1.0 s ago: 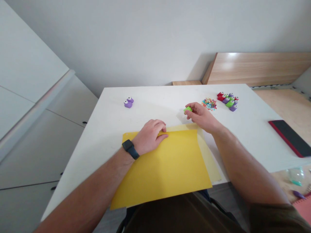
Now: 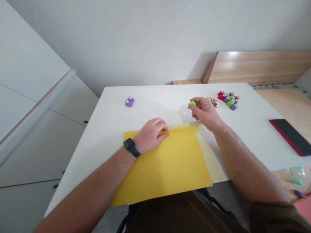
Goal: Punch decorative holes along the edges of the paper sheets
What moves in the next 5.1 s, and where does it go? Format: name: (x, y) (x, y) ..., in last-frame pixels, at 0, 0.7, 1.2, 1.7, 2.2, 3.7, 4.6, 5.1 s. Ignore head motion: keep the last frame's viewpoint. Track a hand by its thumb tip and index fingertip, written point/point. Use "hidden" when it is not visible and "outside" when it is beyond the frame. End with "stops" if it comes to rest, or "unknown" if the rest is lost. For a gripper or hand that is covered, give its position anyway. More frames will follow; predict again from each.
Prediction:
green craft punch: (192, 104) (193, 103) (192, 103) (191, 105) (189, 106) (184, 111) (190, 109) (185, 109)
right hand: (190, 105)/(190, 102) (190, 104)/(191, 101) (189, 105)/(191, 102) (188, 106)/(189, 103) (186, 108)/(188, 105) (184, 116)/(180, 107) (187, 110)/(189, 106) (183, 111)/(183, 107)

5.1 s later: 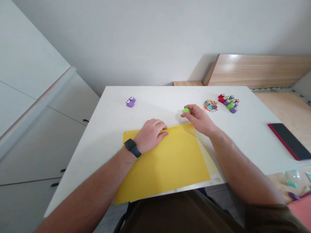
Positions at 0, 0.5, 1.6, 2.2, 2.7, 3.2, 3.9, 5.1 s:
green craft punch: (186, 111) (207, 105) (190, 110) (180, 124) (179, 127) stops
right hand: (184, 113)/(184, 108) (205, 105)/(208, 103) (190, 113)/(188, 106) (180, 129)/(174, 121) (179, 132)/(174, 124) (179, 134)/(174, 126) stops

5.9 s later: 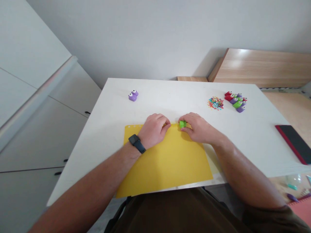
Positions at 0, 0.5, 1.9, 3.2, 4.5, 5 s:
left hand: (170, 125)/(169, 126) (170, 125)/(169, 126) (185, 132)/(181, 123) (175, 125)/(177, 120) (175, 124)/(178, 120) (187, 133)/(184, 121)

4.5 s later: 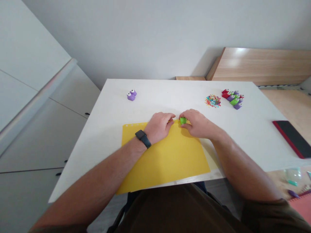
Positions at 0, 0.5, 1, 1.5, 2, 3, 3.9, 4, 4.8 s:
left hand: (173, 122)/(176, 118) (185, 131)/(182, 119) (186, 128)/(181, 120) (186, 128)/(182, 121) (186, 129)/(182, 117) (174, 120)/(178, 116) (177, 123)/(178, 116) (180, 125)/(179, 116) (187, 127)/(184, 118)

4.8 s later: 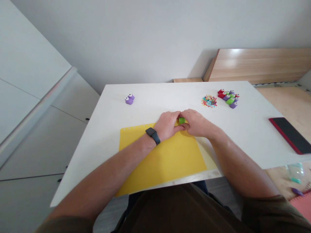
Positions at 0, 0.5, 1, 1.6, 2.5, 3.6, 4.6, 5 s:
green craft punch: (182, 120) (182, 121) (183, 119) (186, 118) (184, 119) (183, 120) (185, 118) (187, 116)
left hand: (185, 128)/(181, 120) (185, 127)/(181, 120) (185, 129)/(182, 117) (176, 121)/(180, 115) (177, 124)/(177, 115) (186, 126)/(182, 120) (185, 127)/(184, 116) (179, 120)/(182, 114)
right hand: (183, 125)/(180, 120) (183, 125)/(180, 121) (184, 124)/(181, 119) (185, 123)/(184, 118) (184, 123)/(181, 119) (185, 123)/(182, 120) (185, 122)/(182, 117) (186, 121)/(185, 116)

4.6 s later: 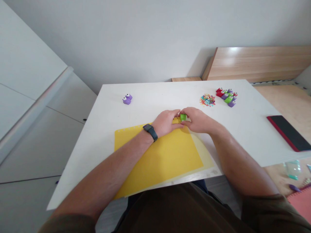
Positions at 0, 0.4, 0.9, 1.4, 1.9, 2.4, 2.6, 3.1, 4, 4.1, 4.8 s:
green craft punch: (183, 117) (186, 115) (197, 102) (201, 101) (198, 100) (198, 101) (201, 100) (199, 103) (195, 98) (194, 99) (217, 94)
left hand: (184, 126)/(183, 115) (177, 119)/(180, 113) stops
right hand: (183, 122)/(180, 117) (185, 120)/(183, 115) (194, 105)/(195, 104) (197, 103)/(200, 105) (199, 95)/(198, 102) (199, 95)/(199, 105) (197, 102)/(201, 103) (198, 107)/(197, 102) (195, 104)/(195, 97) (194, 105)/(194, 98) (213, 96)/(218, 93)

